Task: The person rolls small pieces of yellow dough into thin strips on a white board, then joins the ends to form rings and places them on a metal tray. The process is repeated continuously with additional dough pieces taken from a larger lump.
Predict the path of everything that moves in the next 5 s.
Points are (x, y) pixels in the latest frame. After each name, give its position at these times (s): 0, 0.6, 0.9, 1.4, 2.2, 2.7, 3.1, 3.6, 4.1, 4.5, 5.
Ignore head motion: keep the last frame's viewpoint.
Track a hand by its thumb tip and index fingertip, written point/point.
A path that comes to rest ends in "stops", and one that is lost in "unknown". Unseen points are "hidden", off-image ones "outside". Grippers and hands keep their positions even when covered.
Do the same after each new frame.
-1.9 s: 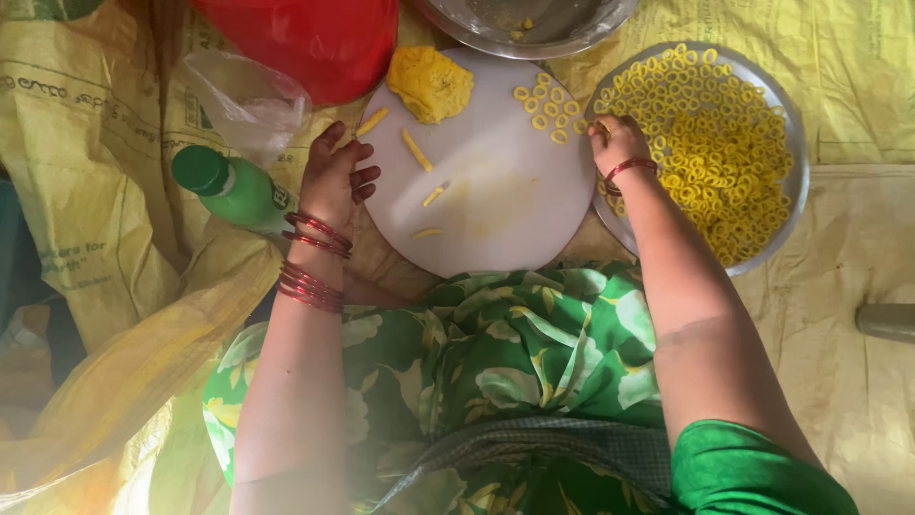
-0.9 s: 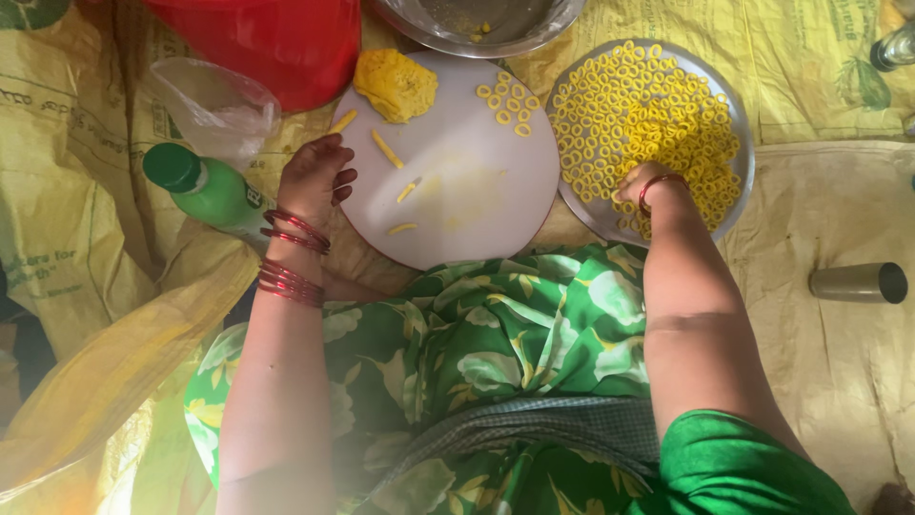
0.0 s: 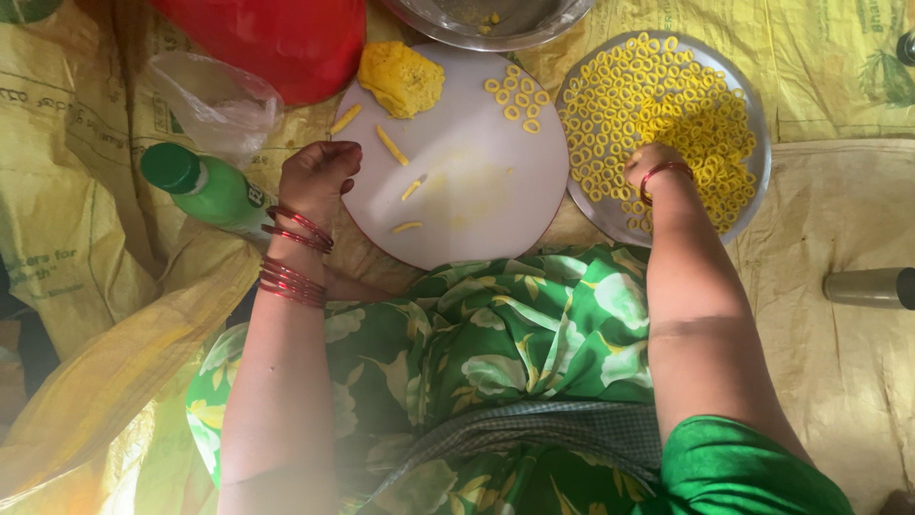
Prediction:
yellow dough ring: (532, 126) (525, 136) (527, 147) (619, 194) hidden hidden hidden hidden hidden hidden hidden
yellow dough ring: (542, 97) (542, 97) (542, 97) (542, 97) (542, 97) (537, 100) (570, 131) hidden hidden hidden hidden
yellow dough ring: (532, 110) (532, 110) (532, 110) (532, 110) (532, 110) (532, 110) (532, 110) (532, 110) (532, 110) (533, 114) (566, 136)
left hand: (355, 153)/(355, 150) (359, 161)/(353, 159) (362, 160)/(354, 159) (368, 161)/(359, 158) stops
right hand: (624, 172)/(625, 167) (530, 147)/(530, 135) (529, 154)/(533, 148) (613, 199)/(621, 193) (579, 153)/(585, 147) (546, 123)/(539, 102) (571, 141)/(577, 134) (587, 187)/(598, 179) (593, 169)/(602, 163) (543, 131)/(538, 114) (568, 143)/(574, 136)

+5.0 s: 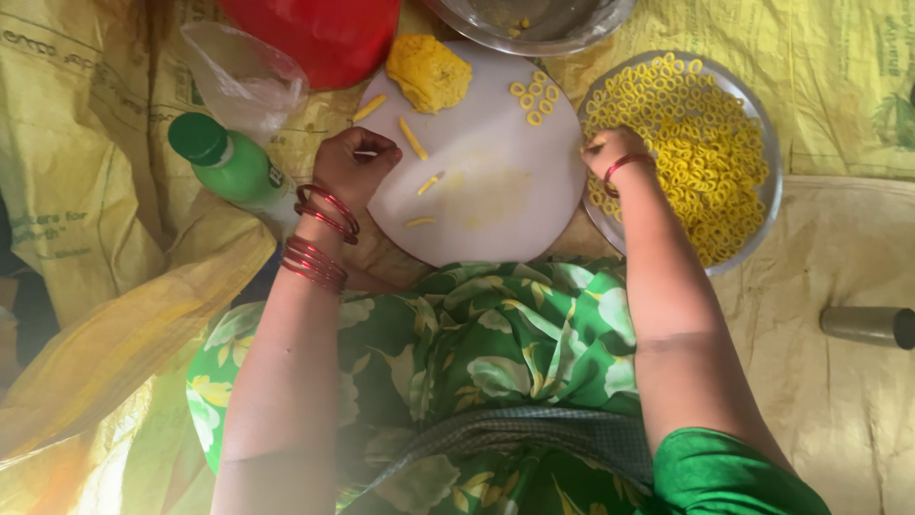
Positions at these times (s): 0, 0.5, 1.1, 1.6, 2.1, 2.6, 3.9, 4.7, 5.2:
yellow dough ring: (545, 106) (545, 106) (545, 106) (547, 115) (615, 181) hidden hidden hidden hidden
yellow dough ring: (535, 117) (535, 117) (535, 117) (535, 117) (535, 117) (535, 117) (551, 140) (643, 235) hidden
left hand: (397, 154)/(388, 150) (402, 156)/(393, 152) (401, 156)/(392, 153) (399, 156)/(390, 152) (410, 156)/(401, 151) (411, 154)/(400, 152) (408, 157)/(398, 154) (422, 157)/(413, 153) (416, 154)/(406, 150)
right hand: (584, 157)/(590, 150) (606, 216)/(621, 215) (589, 154)/(593, 149) (552, 132)/(555, 118) (615, 185)/(621, 184) (619, 227)/(623, 229) (554, 147)/(559, 140) (642, 235)/(654, 239) (577, 145)/(578, 138)

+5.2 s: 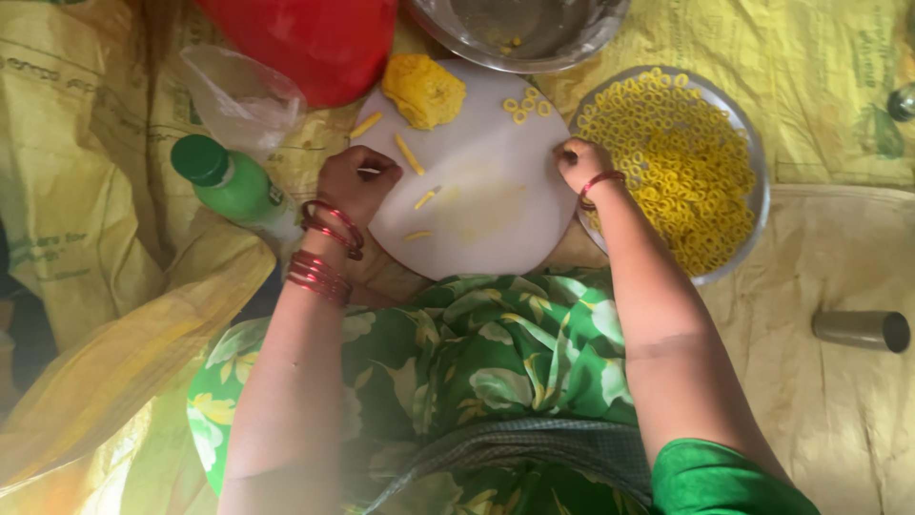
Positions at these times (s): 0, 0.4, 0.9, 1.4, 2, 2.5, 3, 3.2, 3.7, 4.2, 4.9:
yellow dough ring: (543, 107) (542, 108) (572, 143) hidden hidden hidden hidden hidden hidden hidden hidden
yellow dough ring: (528, 104) (528, 104) (528, 104) (528, 104) (528, 104) (525, 101) (537, 127) (584, 142) hidden hidden hidden
left hand: (398, 171)/(387, 167) (402, 166)/(392, 164) (403, 168)/(393, 164) (409, 174)/(399, 172) (406, 172)/(396, 168) (403, 164)/(393, 162) (402, 166)/(393, 163) (408, 167)/(399, 163) (423, 176)/(413, 172) (420, 176)/(410, 173) (420, 176)/(405, 172)
right hand: (558, 158)/(559, 151) (539, 121)/(546, 108) (568, 142)/(575, 142) (635, 231)/(637, 235) (614, 195)/(621, 195) (537, 114)/(534, 101) (540, 132)/(544, 129) (584, 146)/(587, 144) (654, 242)/(656, 242) (653, 248)/(657, 251) (547, 111)/(551, 104)

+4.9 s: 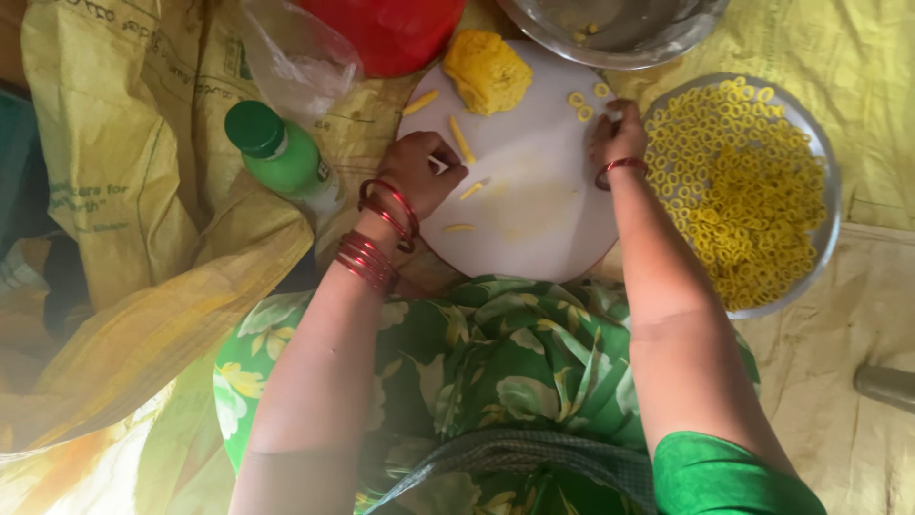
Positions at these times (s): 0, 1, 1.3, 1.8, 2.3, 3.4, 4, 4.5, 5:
yellow dough ring: (602, 90) (676, 241) (706, 245) hidden hidden hidden hidden hidden hidden
yellow dough ring: (585, 113) (585, 113) (585, 113) (585, 113) (585, 113) (656, 166) (693, 257) hidden hidden
left hand: (464, 173)/(449, 165) (478, 181)/(466, 176) (479, 180)/(466, 175) (479, 184)/(466, 178) (475, 182)/(463, 176) (473, 176)/(461, 171) (473, 180)/(459, 175) (476, 178)/(461, 174) (468, 185)/(456, 177)
right hand: (602, 118)/(608, 110) (668, 245)/(671, 242) (688, 252)/(691, 253) (707, 278)/(707, 277) (651, 206)/(655, 204) (646, 160)/(649, 164) (670, 253)/(675, 259) (671, 265)/(670, 267) (602, 172)/(599, 165)

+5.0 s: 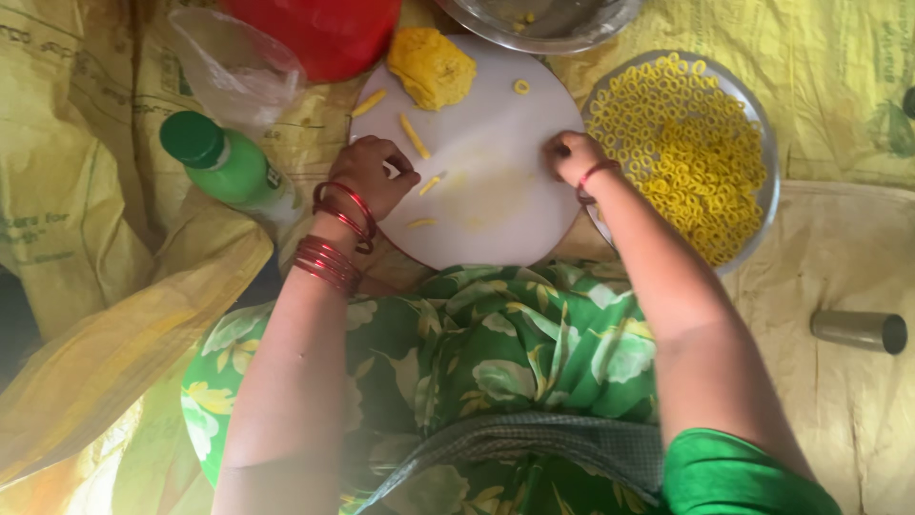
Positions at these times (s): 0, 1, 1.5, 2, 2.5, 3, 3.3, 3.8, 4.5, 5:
yellow dough ring: (522, 87) (613, 166) (619, 224) hidden hidden hidden hidden hidden hidden hidden
short yellow dough strip: (430, 183) (430, 183) (430, 183) (430, 183) (430, 183) (430, 183) (430, 183) (430, 183) (430, 183) (419, 168)
left hand: (416, 180)/(404, 174) (421, 172)/(412, 169) (421, 179)/(410, 171) (422, 174)/(411, 169) (395, 168)/(385, 166) (397, 167)/(410, 158) (426, 188)/(417, 191) (457, 227)/(461, 221) (504, 346)/(496, 338) (510, 306)/(500, 286)
right hand: (551, 155)/(547, 149) (609, 164)/(614, 165) (615, 229)/(613, 225) (642, 197)/(639, 192) (591, 114)/(548, 126) (555, 134)/(539, 120) (543, 148)/(539, 125) (549, 127)/(544, 127) (490, 195)/(487, 158) (442, 174)/(420, 167)

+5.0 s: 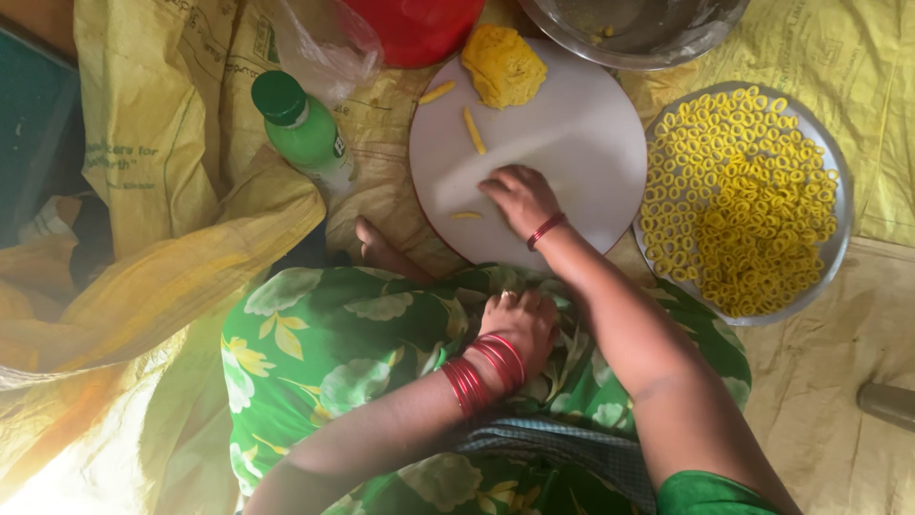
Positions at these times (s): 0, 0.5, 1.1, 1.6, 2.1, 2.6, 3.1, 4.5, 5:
short yellow dough strip: (483, 186) (535, 181) (547, 176) hidden hidden hidden hidden (513, 188) (518, 175)
left hand: (551, 335)/(543, 312) (524, 268)/(519, 241) (426, 132)/(435, 130) (448, 146)/(449, 150) stops
right hand: (503, 192)/(483, 182) (558, 170)/(568, 157) (520, 198)/(560, 167) (501, 197)/(532, 162) (463, 222)/(488, 178) (465, 223)/(490, 179) (500, 195)/(541, 161) (462, 244)/(499, 204) (483, 209)/(519, 174)

